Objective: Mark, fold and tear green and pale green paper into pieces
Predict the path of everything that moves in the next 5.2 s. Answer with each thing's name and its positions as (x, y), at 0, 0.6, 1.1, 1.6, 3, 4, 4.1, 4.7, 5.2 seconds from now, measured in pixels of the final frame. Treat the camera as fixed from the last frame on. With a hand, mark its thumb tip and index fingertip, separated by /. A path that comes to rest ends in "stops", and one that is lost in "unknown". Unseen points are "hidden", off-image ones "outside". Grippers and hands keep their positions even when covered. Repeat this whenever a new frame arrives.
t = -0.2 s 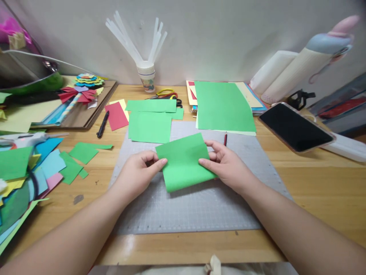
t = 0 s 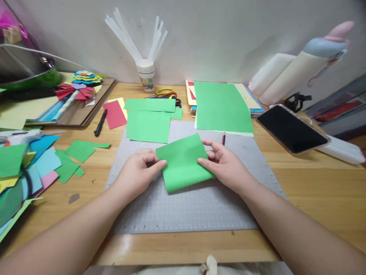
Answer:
left hand: (167, 161)/(158, 172) (164, 156)/(158, 161) (160, 152)/(160, 154) (160, 153)/(161, 154) (158, 153)/(161, 156) (156, 153)/(161, 155) (156, 153)/(161, 155) (157, 153)/(161, 155) (162, 159)/(162, 154)
right hand: (198, 158)/(197, 142) (182, 200)/(166, 187) (185, 199)/(167, 188) stops

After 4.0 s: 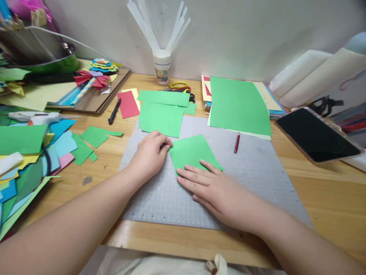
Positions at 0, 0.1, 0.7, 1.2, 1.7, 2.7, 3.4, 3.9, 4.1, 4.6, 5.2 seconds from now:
left hand: (167, 145)/(171, 148) (167, 145)/(171, 148) (167, 145)/(171, 148) (173, 152)/(172, 148) (177, 155)/(172, 147) (167, 146)/(172, 148) (166, 145)/(172, 147) (174, 152)/(172, 147) (173, 150)/(172, 148) (170, 144)/(172, 147) (174, 153)/(172, 148)

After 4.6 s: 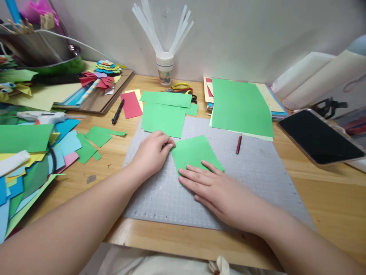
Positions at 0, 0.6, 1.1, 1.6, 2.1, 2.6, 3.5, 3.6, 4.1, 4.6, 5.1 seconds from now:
green paper sheet: (196, 156) (196, 156) (194, 154) (195, 155) (194, 157) (197, 160) (198, 153) (199, 152) (199, 148) (201, 153) (198, 158)
left hand: (173, 144)/(174, 147) (177, 153)/(174, 148) (172, 169)/(172, 163) (174, 165)/(173, 158) (177, 164)/(176, 159) (177, 164)/(176, 160) (209, 201)/(214, 178) (214, 201)/(218, 176) (225, 195)/(224, 172) (210, 193)/(210, 180) (185, 201)/(190, 189)
right hand: (196, 194)/(178, 182) (196, 194)/(178, 182) (196, 193)/(177, 182) (196, 193)/(177, 181) (194, 197)/(181, 185) (204, 193)/(193, 182) (231, 175)/(227, 183) (231, 174)/(230, 186) (230, 170)/(229, 182) (230, 171)/(230, 184) (230, 171)/(227, 182)

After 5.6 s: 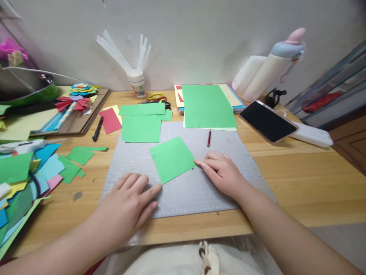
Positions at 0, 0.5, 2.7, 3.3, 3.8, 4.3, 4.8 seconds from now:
green paper sheet: (173, 159) (177, 160) (179, 171) (175, 180) (176, 193) (177, 207) (177, 173)
left hand: (154, 198)/(159, 193) (171, 162)/(161, 148) unknown
right hand: (202, 164)/(198, 171) (202, 165)/(196, 159) (203, 166)/(200, 153) (197, 211)/(191, 187) (225, 237)/(195, 201) (204, 209)/(190, 183) (196, 182)/(197, 187)

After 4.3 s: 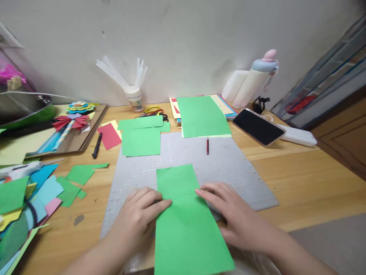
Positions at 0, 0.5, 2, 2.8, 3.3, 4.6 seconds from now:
green paper sheet: (186, 220) (181, 184) (177, 178) (178, 179) (178, 180) (190, 191)
left hand: (159, 207)/(172, 203) (160, 200)/(159, 203) (171, 211)/(177, 192) (167, 229)/(162, 208) (158, 187)/(155, 184) (168, 183)/(171, 172)
right hand: (212, 219)/(196, 193) (201, 192)/(202, 197) (207, 214)/(199, 197) (209, 211)/(200, 197) (214, 201)/(215, 211) (201, 167)/(193, 155)

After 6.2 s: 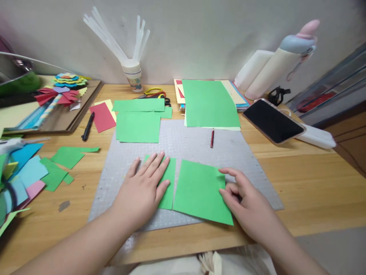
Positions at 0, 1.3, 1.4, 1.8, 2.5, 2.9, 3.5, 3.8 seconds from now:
green paper sheet: (201, 191) (139, 128) (142, 129) stops
smaller green paper rectangle: (166, 182) (152, 183) (152, 183) (155, 184) (160, 181) (168, 189) (150, 192) (150, 193)
short red pencil: (212, 138) (212, 138) (212, 138) (212, 131) (193, 133) (206, 129) (188, 164) (184, 173)
left hand: (168, 180)/(170, 159) (130, 152)/(124, 142) (129, 151)/(123, 142) (154, 167)/(147, 152) (151, 188)/(151, 193) (159, 211)/(169, 209) (154, 213)/(162, 213) (152, 212)/(151, 198)
right hand: (223, 189)/(219, 175) (160, 130)/(156, 120) (169, 125)/(168, 118) (208, 135)/(209, 131) (193, 134)/(193, 131) (195, 130)/(198, 130) (175, 165)/(183, 169) (168, 182)/(179, 178)

